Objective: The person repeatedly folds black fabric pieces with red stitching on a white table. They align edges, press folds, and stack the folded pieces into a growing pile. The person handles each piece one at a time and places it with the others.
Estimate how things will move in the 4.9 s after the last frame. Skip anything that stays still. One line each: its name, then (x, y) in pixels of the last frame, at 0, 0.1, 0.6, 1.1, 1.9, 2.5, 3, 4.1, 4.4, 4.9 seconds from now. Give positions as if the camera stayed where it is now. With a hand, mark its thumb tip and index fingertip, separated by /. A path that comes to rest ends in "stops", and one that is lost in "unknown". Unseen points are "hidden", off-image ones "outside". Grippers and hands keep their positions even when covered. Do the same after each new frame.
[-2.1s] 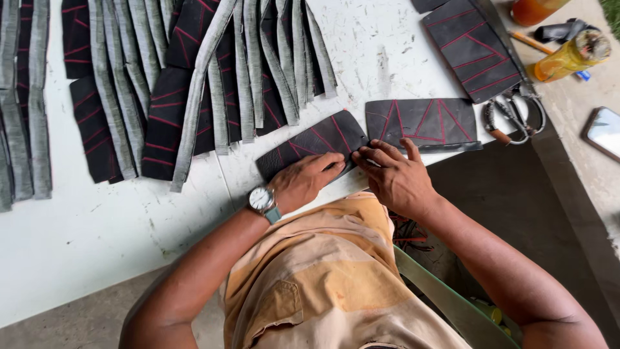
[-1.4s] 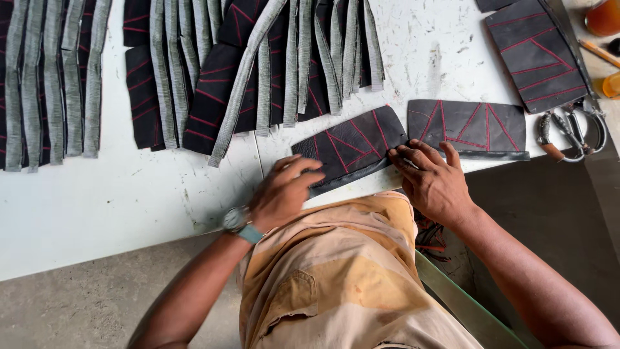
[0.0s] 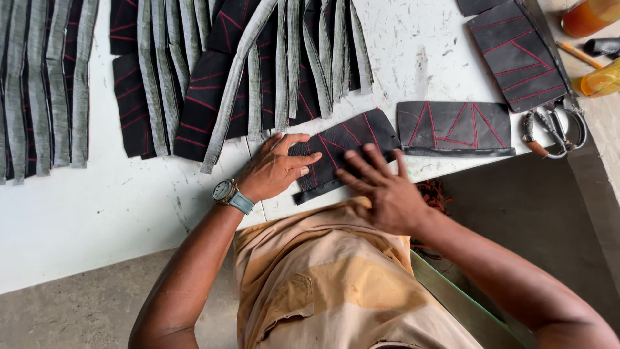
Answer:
black red-stitched two-panel fabric piece with edge strip: (399, 145) (399, 145) (400, 151) (399, 147) (399, 145) (400, 145) (375, 166) (369, 167) stops
left hand: (305, 172)/(319, 159) (305, 171)/(319, 157) (305, 169)/(319, 155) (304, 168)/(318, 157) (305, 171)/(319, 157) (305, 172)/(319, 159) (287, 195)/(301, 183) (382, 163)/(393, 145) (379, 163)/(390, 145) (375, 164)/(389, 147)
right hand: (343, 207)/(331, 172) (330, 218)/(314, 187) (323, 215)/(313, 187) (318, 220)/(303, 194) (327, 209)/(314, 188) (377, 189)/(366, 168) (436, 175)/(428, 146) (403, 195)/(397, 164) (470, 171)/(492, 141) (423, 186)/(431, 158)

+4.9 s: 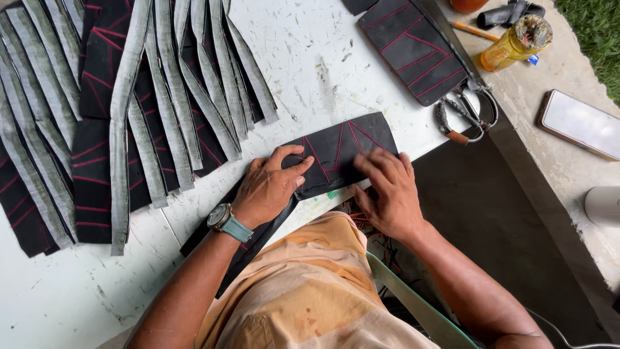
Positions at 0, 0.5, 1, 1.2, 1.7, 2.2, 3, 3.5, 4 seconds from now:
black red-stitched two-panel fabric piece with edge strip: (294, 190) (294, 188) (299, 188) (294, 187) (292, 190) (293, 189) (296, 188) (297, 188) (309, 185)
left hand: (301, 182)/(311, 162) (301, 179)/(312, 159) (303, 179)/(313, 160) (302, 177)/(312, 159) (296, 175)/(308, 157) (292, 172)/(306, 155) (300, 187)/(296, 167) (285, 209)/(287, 200) (325, 162)/(306, 131)
right hand: (351, 194)/(351, 166) (321, 228)/(314, 196) (317, 228)/(310, 203) (381, 185)/(387, 163) (334, 208)/(322, 176) (326, 211)/(305, 185) (334, 201)/(325, 175) (327, 197)/(331, 184) (359, 189)/(366, 179)

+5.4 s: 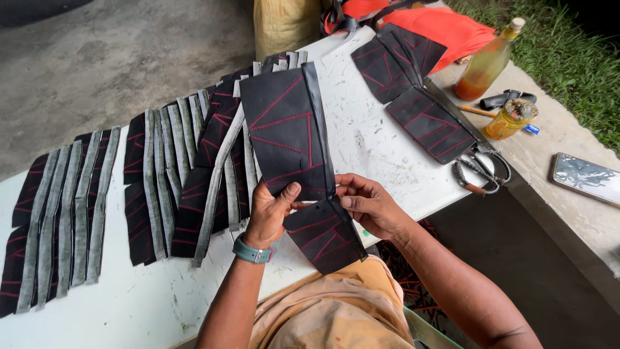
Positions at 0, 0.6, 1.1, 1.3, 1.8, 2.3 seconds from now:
black red-stitched two-panel fabric piece with edge strip: (318, 199) (325, 221) (338, 234) (337, 237) (343, 237) (337, 230)
left hand: (296, 185)/(297, 167) (300, 179)/(298, 165) (309, 186)/(309, 169) (309, 186)/(308, 168) (319, 188)/(316, 168) (312, 183)/(309, 163)
right hand: (344, 201)/(332, 181) (333, 174)/(330, 161) (338, 183)/(331, 176) (336, 188)/(315, 169) (339, 167)/(337, 160) (338, 169)/(325, 160)

